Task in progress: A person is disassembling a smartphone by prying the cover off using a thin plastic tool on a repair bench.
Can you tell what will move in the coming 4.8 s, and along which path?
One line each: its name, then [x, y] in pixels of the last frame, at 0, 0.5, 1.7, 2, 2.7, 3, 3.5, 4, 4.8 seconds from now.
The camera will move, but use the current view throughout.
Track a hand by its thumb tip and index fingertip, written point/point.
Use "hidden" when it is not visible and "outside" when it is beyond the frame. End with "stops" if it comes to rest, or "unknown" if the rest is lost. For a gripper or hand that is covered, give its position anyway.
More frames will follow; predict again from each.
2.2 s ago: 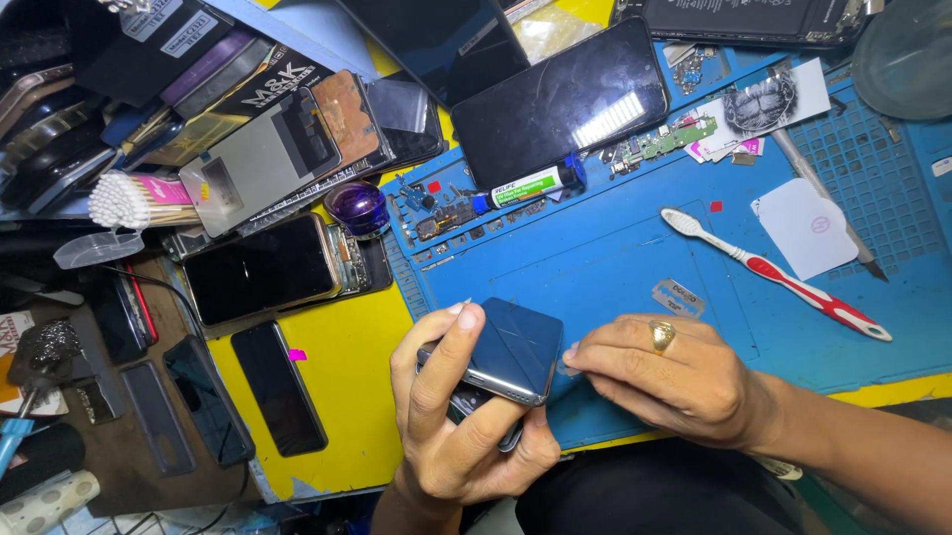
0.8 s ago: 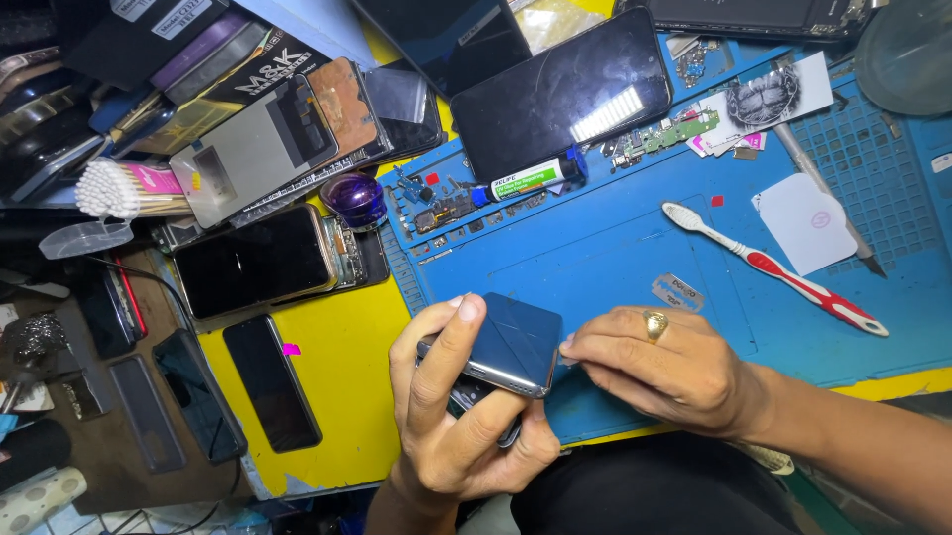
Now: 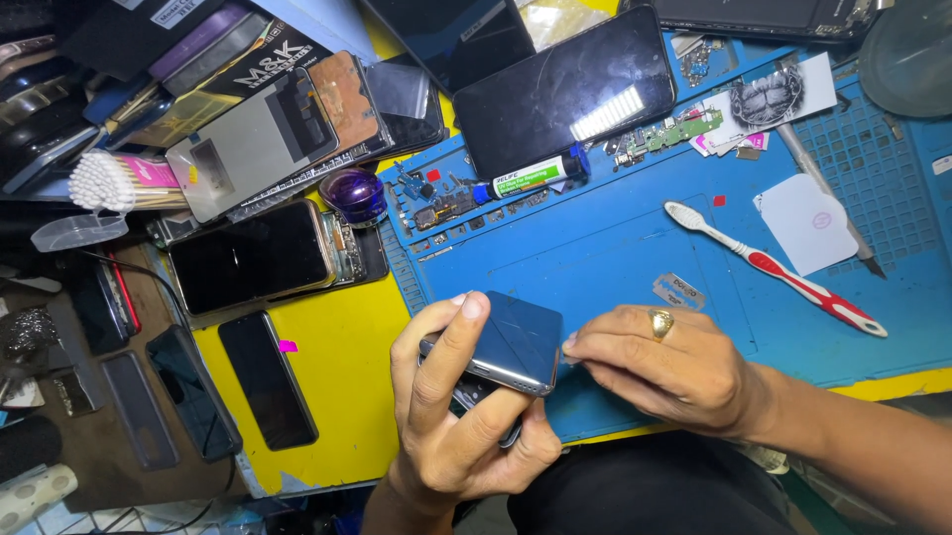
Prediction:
thin razor blade: [570, 358] [573, 355] [573, 356] [572, 354] [581, 353] [610, 317] [581, 357] [572, 359] [572, 354]
left hand: [529, 389]/[525, 384] [525, 394]/[525, 383] [521, 395]/[524, 383] [521, 394]/[526, 384] [543, 386]/[521, 383] [567, 359]/[527, 373] [552, 371]/[530, 376] [542, 368]/[530, 376] [538, 370]/[531, 376]
right hand: [586, 361]/[573, 343] [588, 359]/[577, 342] [586, 358]/[575, 340] [587, 357]/[575, 340] [597, 352]/[586, 336] [631, 323]/[618, 306] [601, 361]/[588, 339] [590, 362]/[579, 339] [589, 356]/[578, 334]

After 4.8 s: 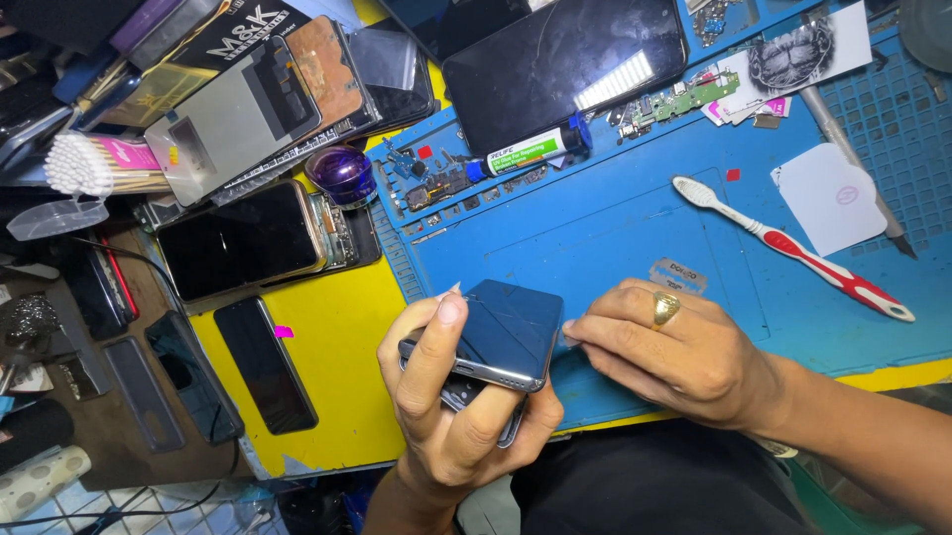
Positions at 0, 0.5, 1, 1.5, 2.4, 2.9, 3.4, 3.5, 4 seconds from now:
thin razor blade: [568, 342] [567, 341] [568, 341] [569, 341] [613, 313] [635, 299] stops
thin razor blade: [678, 276] [678, 276] [678, 276] [678, 276] [678, 276] [678, 276] [680, 281] [681, 282] [730, 300]
right hand: [585, 345]/[572, 323] [585, 347]/[571, 323] [583, 343]/[573, 321] [585, 344]/[572, 322] [604, 332]/[593, 307] [800, 240]/[805, 215] [708, 289]/[664, 253] [694, 293]/[677, 260] [742, 298]/[731, 263]

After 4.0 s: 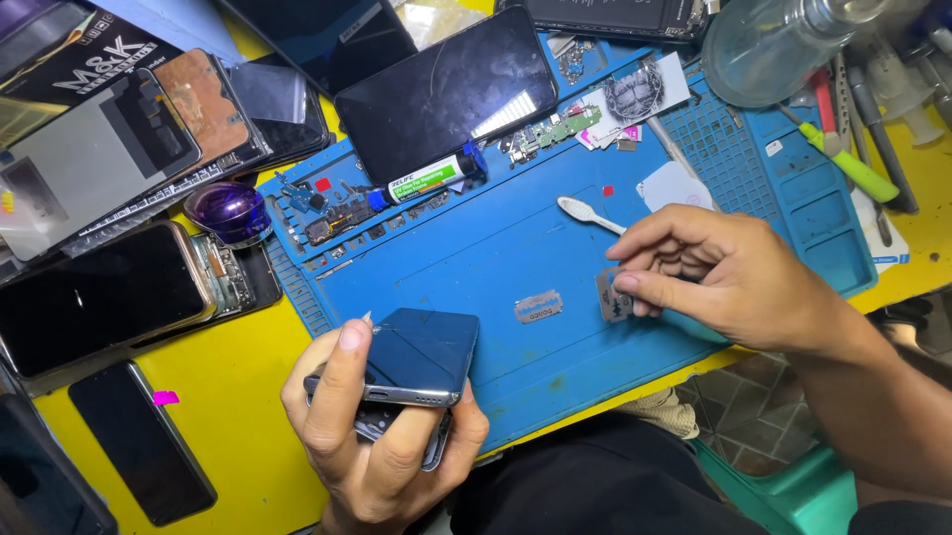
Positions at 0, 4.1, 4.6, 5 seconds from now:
thin razor blade: [613, 294] outside [672, 210] [517, 354]
left hand: [452, 374]/[435, 386] [472, 392]/[454, 380] [464, 395]/[444, 407] [467, 386]/[460, 389]
right hand: [622, 292]/[610, 263] outside [729, 228]/[709, 212] [527, 352]/[519, 340]

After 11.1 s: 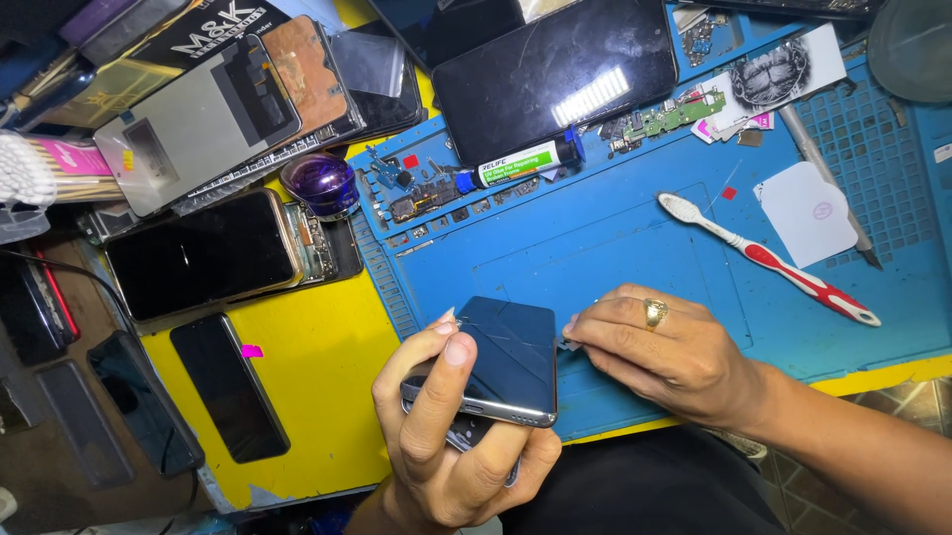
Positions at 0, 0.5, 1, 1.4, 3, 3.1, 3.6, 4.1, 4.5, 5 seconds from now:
dark blue flip phone with cracked cover: [500, 364] [499, 365] [497, 365] [496, 381] hidden hidden hidden [502, 378] [495, 415] [523, 389]
left hand: [528, 406]/[522, 409] [527, 405]/[522, 406] [515, 403]/[515, 409] [559, 380]/[506, 418] unknown
right hand: [584, 349]/[572, 331] [581, 353]/[568, 335] [577, 349]/[567, 331] [574, 358]/[571, 342] [638, 207]/[617, 172] [647, 193]/[630, 143] [691, 159]/[688, 102] outside unknown

